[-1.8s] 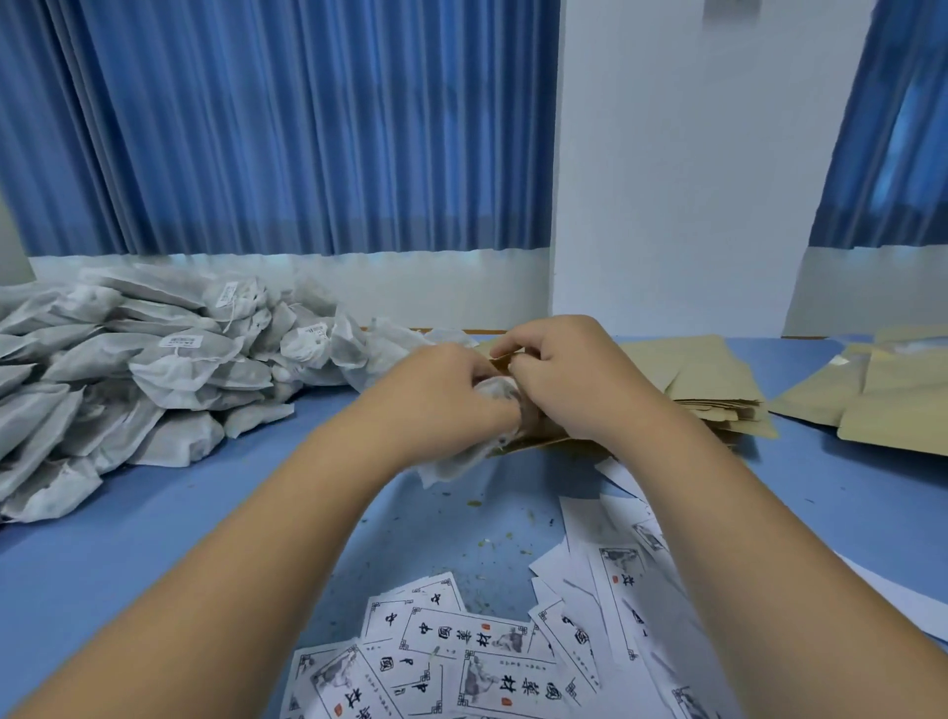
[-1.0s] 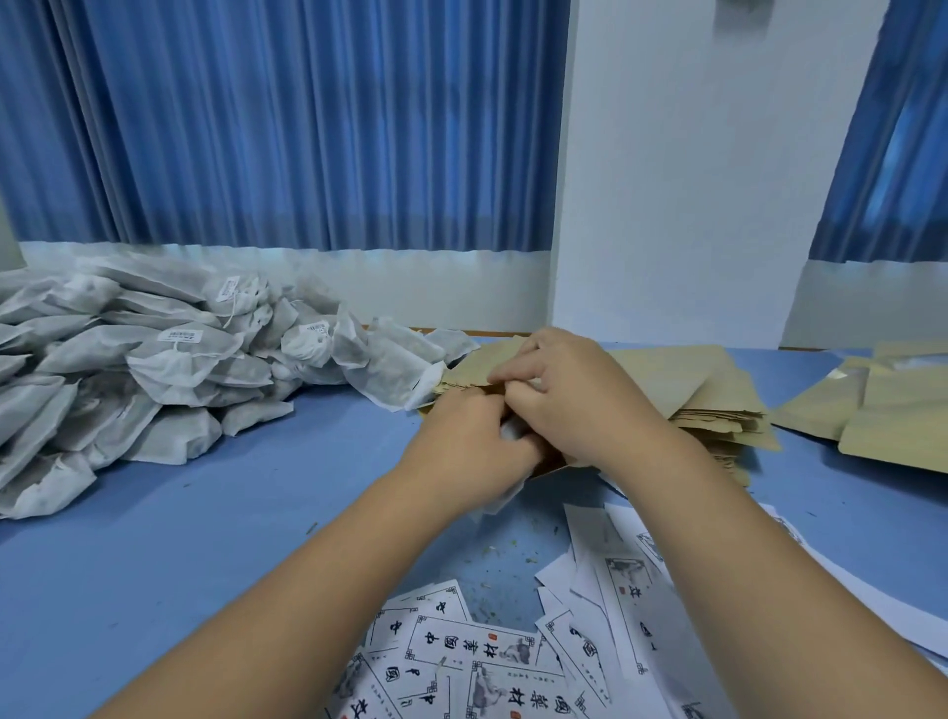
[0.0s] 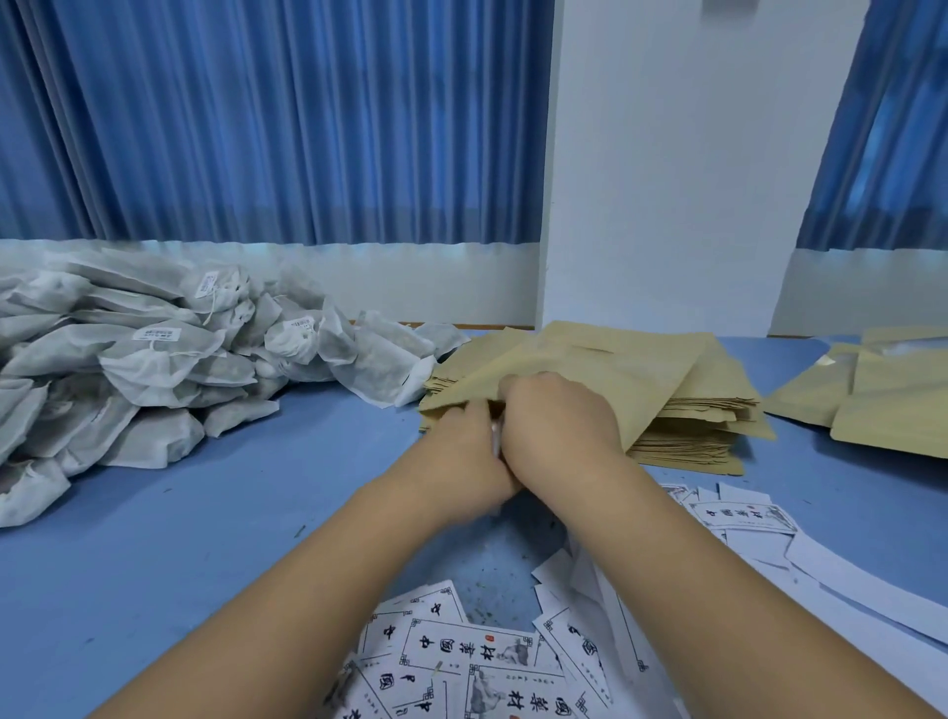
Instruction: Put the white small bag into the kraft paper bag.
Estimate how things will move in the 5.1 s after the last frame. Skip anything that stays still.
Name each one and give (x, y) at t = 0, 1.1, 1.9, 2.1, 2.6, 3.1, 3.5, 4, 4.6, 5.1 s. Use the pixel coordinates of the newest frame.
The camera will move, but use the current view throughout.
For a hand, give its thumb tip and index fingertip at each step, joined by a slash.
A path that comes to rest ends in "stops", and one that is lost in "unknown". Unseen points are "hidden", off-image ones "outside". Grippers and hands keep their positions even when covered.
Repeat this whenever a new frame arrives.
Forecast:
kraft paper bag with window: (585, 374) (525, 388) (527, 384) (529, 385) (532, 385) (541, 381) (535, 384) (520, 361) (523, 359) (501, 385)
white herb sachet: (496, 436) (508, 403) (510, 402) (506, 403) (509, 401) (527, 400) (524, 402) hidden hidden hidden
small white herb sachet: (240, 415) (240, 415) (237, 417) (241, 416) (359, 463) (391, 501) (388, 486) (540, 426) (560, 412) (504, 387)
left hand: (520, 460)/(494, 443) (278, 434)/(273, 421) (286, 445)/(266, 435) (274, 440)/(253, 430) (391, 504)/(398, 465) (379, 507)/(398, 441) (390, 492)/(401, 414) (516, 420)/(524, 383) (524, 401)/(528, 391) (437, 359)/(475, 348)
right hand: (515, 410)/(505, 402) (516, 346)/(508, 341) (540, 355)/(516, 352) (533, 357)/(509, 356) (543, 356)/(518, 358) (543, 340)/(514, 338) (541, 344)/(512, 343) (547, 340)/(517, 327) (551, 332)/(521, 321) (516, 334)/(490, 309)

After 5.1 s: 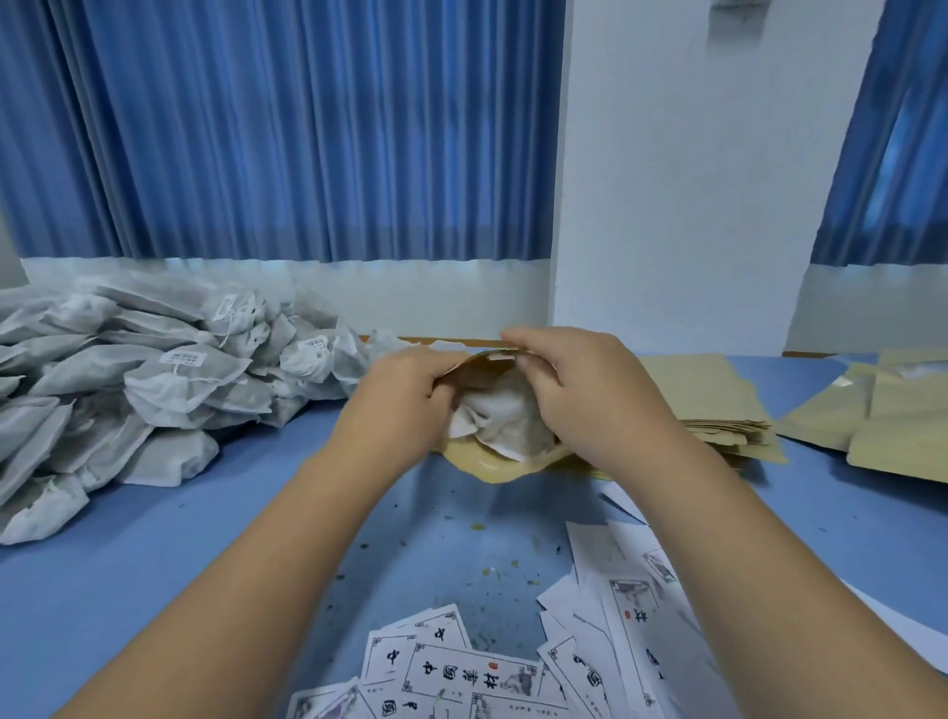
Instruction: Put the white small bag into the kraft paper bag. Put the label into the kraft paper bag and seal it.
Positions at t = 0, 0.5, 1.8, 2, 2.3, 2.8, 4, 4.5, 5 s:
kraft paper bag with window: (507, 408) (561, 378) (634, 451) (638, 457) (641, 463) (637, 461) (637, 415) (634, 417) (524, 403)
small white herb sachet: (504, 417) (530, 387) (597, 429) (600, 435) (602, 438) (600, 440) hidden hidden (517, 406)
white printed paper label: hidden hidden (730, 679) (730, 679) (728, 699) (804, 638) (583, 462) (554, 462) (512, 462)
left hand: (443, 381)/(482, 370) (481, 357)/(479, 380) (548, 390)/(556, 400) (546, 396)/(556, 405) (548, 403)/(559, 413) (553, 404)/(557, 410) (570, 363)/(570, 386) (543, 373)/(564, 372) (414, 320)/(429, 336)
right hand: (521, 358)/(496, 333) (497, 461)/(499, 476) (676, 581)/(670, 589) (660, 661)/(684, 622) outside/(706, 669) (740, 554)/(780, 578) (593, 465)/(613, 490) (592, 494)/(598, 519) (635, 476)/(622, 451)

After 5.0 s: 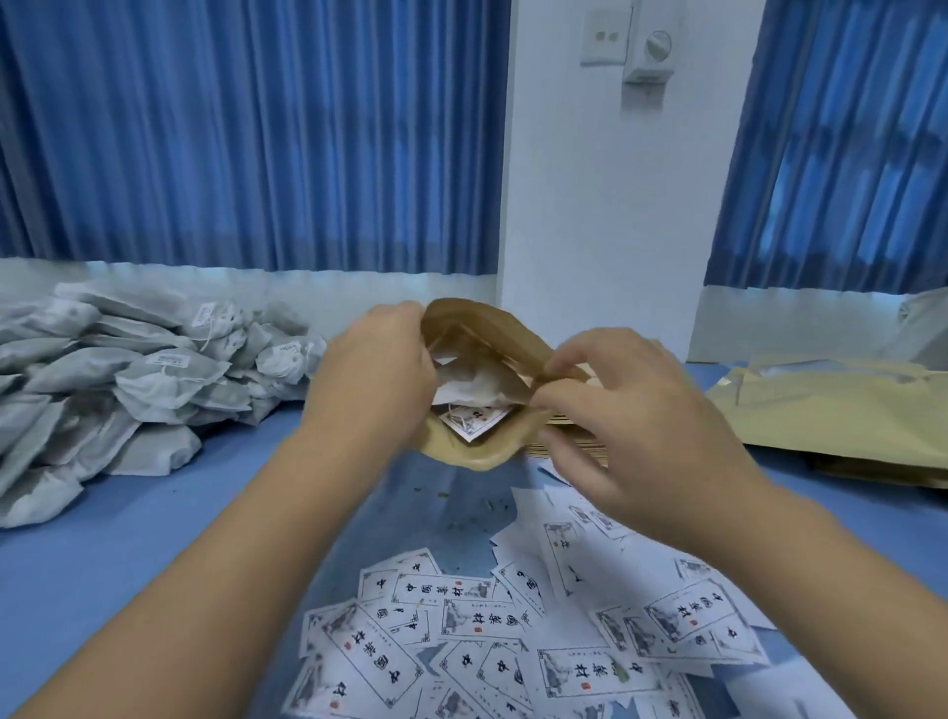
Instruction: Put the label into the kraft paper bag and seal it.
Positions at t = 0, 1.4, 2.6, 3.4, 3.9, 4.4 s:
kraft paper bag with window: (481, 383) (373, 531) (368, 528) (371, 533) (379, 521) (378, 522)
left hand: (402, 326)/(412, 338) (361, 581)/(309, 595) (240, 681)/(269, 652) (259, 619)/(249, 623) (305, 637)/(298, 626) (351, 634)/(352, 623)
right hand: (551, 423)/(544, 410) (460, 611)/(441, 611) (443, 595)/(438, 611) (505, 594)/(493, 593) (497, 589)/(482, 584) (482, 603)/(465, 598)

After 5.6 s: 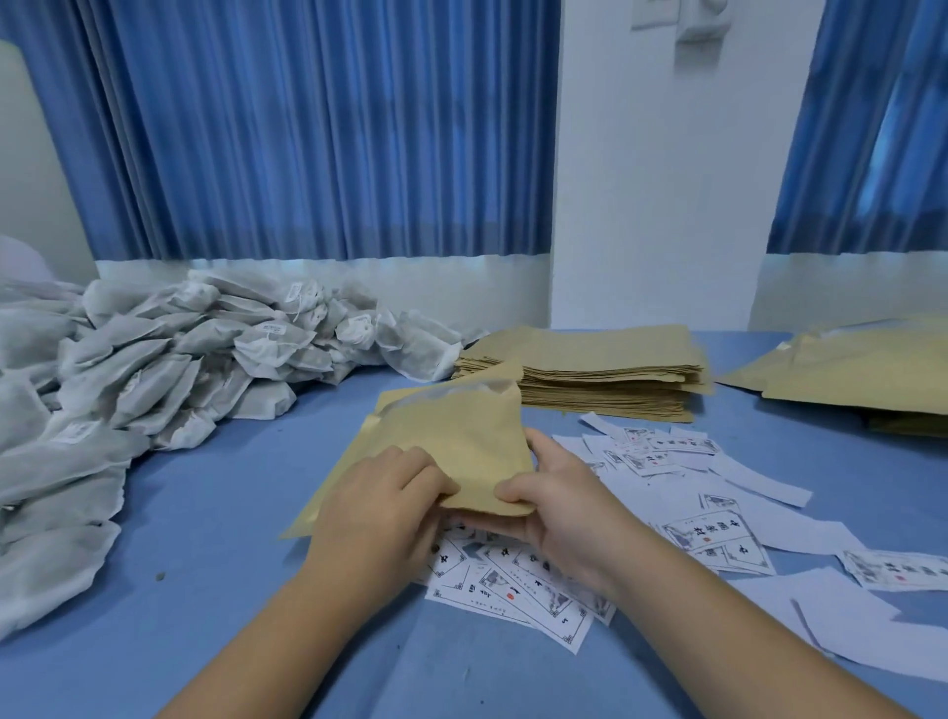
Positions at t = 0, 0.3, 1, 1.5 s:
kraft paper bag with window: (437, 442) (503, 415) outside outside
left hand: (434, 503)/(443, 497) (425, 456)/(428, 452) (875, 389)/(889, 388) outside
right hand: (494, 499)/(475, 437) (577, 490)/(560, 399) outside outside

